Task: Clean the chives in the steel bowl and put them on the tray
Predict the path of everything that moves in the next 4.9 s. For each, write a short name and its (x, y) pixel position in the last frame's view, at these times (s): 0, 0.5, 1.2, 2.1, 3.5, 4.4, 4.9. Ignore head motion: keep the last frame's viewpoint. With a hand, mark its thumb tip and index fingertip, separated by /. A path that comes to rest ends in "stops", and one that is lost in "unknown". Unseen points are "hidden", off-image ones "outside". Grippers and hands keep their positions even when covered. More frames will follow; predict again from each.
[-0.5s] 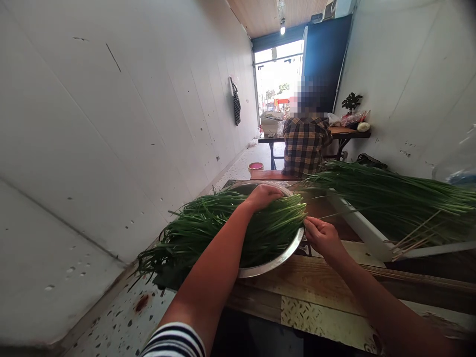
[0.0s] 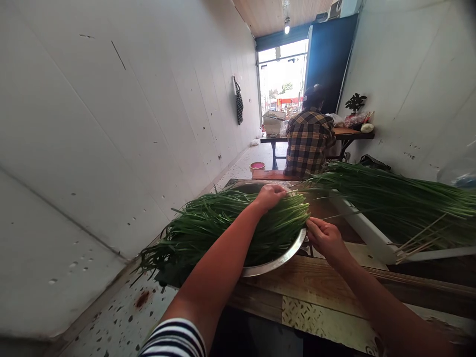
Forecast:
skewered bunch of green chives: (271, 217) (270, 217) (271, 218) (268, 216) (264, 177) (264, 230) (269, 223)
left hand: (287, 193)/(288, 195) (288, 194)/(288, 194) (289, 198)/(292, 198) (294, 195)/(289, 203) (280, 186)/(262, 169) (265, 209)/(266, 202) (265, 197)/(268, 195)

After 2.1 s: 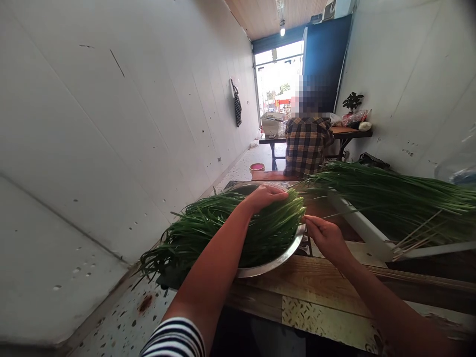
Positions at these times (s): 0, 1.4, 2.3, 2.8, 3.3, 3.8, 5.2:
skewered bunch of green chives: (266, 216) (260, 179) (263, 230) (267, 224) (274, 223) stops
left hand: (292, 195)/(287, 203) (276, 187)/(258, 170) (264, 210)/(265, 203) (264, 197)/(267, 196) (285, 195)/(288, 196) (289, 201)/(293, 199) unknown
right hand: (305, 221)/(297, 222) (309, 167)/(297, 168) (312, 235)/(307, 242) (315, 231)/(306, 234) (315, 230)/(306, 232) (315, 232)/(305, 231) (316, 233)/(305, 234)

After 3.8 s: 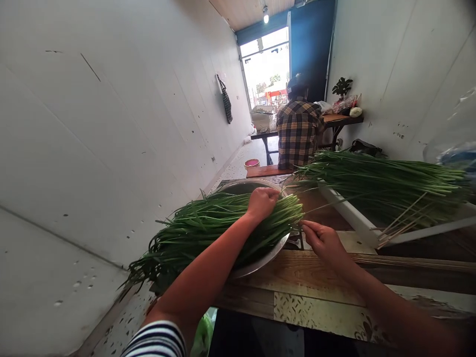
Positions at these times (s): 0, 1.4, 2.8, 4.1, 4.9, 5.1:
skewered bunch of green chives: (264, 221) (260, 220) (263, 222) (262, 217) (238, 191) (214, 189)
right hand: (302, 226)/(294, 226) (303, 227)/(293, 229) (301, 228)/(300, 238) (305, 226)/(296, 229) (275, 172)/(266, 183) (250, 140)/(247, 156)

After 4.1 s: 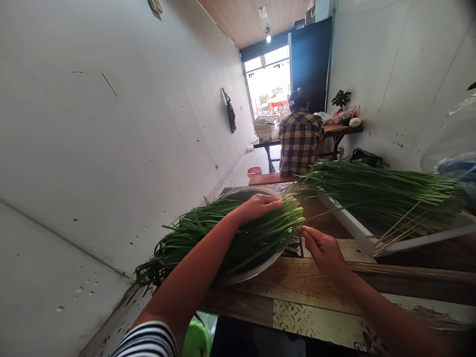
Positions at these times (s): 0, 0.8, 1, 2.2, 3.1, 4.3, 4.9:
skewered bunch of green chives: (262, 223) (239, 198) (217, 196) (237, 53) (353, 91) (377, 182) hidden
left hand: (283, 204)/(283, 210) (257, 201)/(237, 160) (225, 179)/(227, 171) unknown
right hand: (302, 233)/(295, 236) (272, 182)/(265, 191) (250, 154)/(247, 167) outside outside/(475, 79) unknown

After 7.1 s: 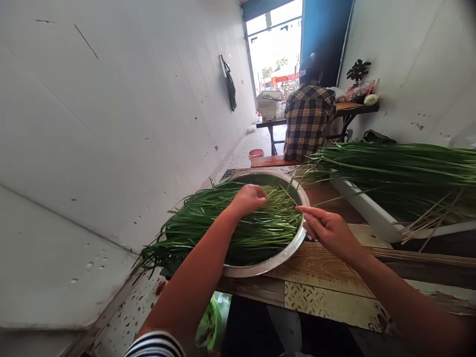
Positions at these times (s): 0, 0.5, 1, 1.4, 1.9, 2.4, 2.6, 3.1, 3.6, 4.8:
left hand: (267, 203)/(271, 202) (283, 197)/(283, 193) (281, 194)/(283, 192) (282, 195)/(283, 192) (281, 194)/(283, 192) (280, 194)/(282, 192) (280, 194)/(282, 192) (281, 195)/(284, 191) (298, 216)/(304, 215) (263, 184)/(256, 177)
right hand: (305, 216)/(293, 211) (301, 219)/(293, 211) (301, 219)/(292, 211) (301, 219)/(293, 211) (301, 219)/(294, 212) (301, 219)/(294, 212) (301, 218)/(294, 212) (301, 218)/(294, 215) (303, 212)/(302, 226) (300, 216)/(300, 229)

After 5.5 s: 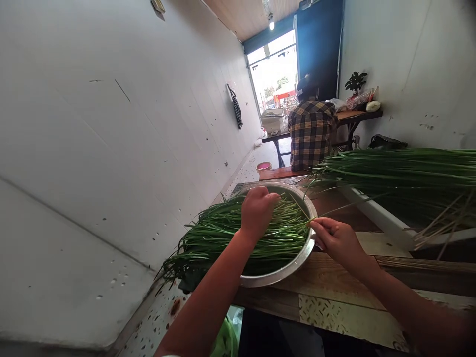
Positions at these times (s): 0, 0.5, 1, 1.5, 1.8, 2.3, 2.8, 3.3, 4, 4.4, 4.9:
left hand: (277, 199)/(279, 198) (282, 203)/(283, 203) (284, 203)/(285, 204) (283, 204)/(285, 204) (283, 204)/(286, 204) (284, 203)/(287, 203) (300, 218)/(305, 220) (273, 213)/(277, 213) (281, 212)/(281, 213) (282, 207)/(285, 205) (285, 204)/(287, 203)

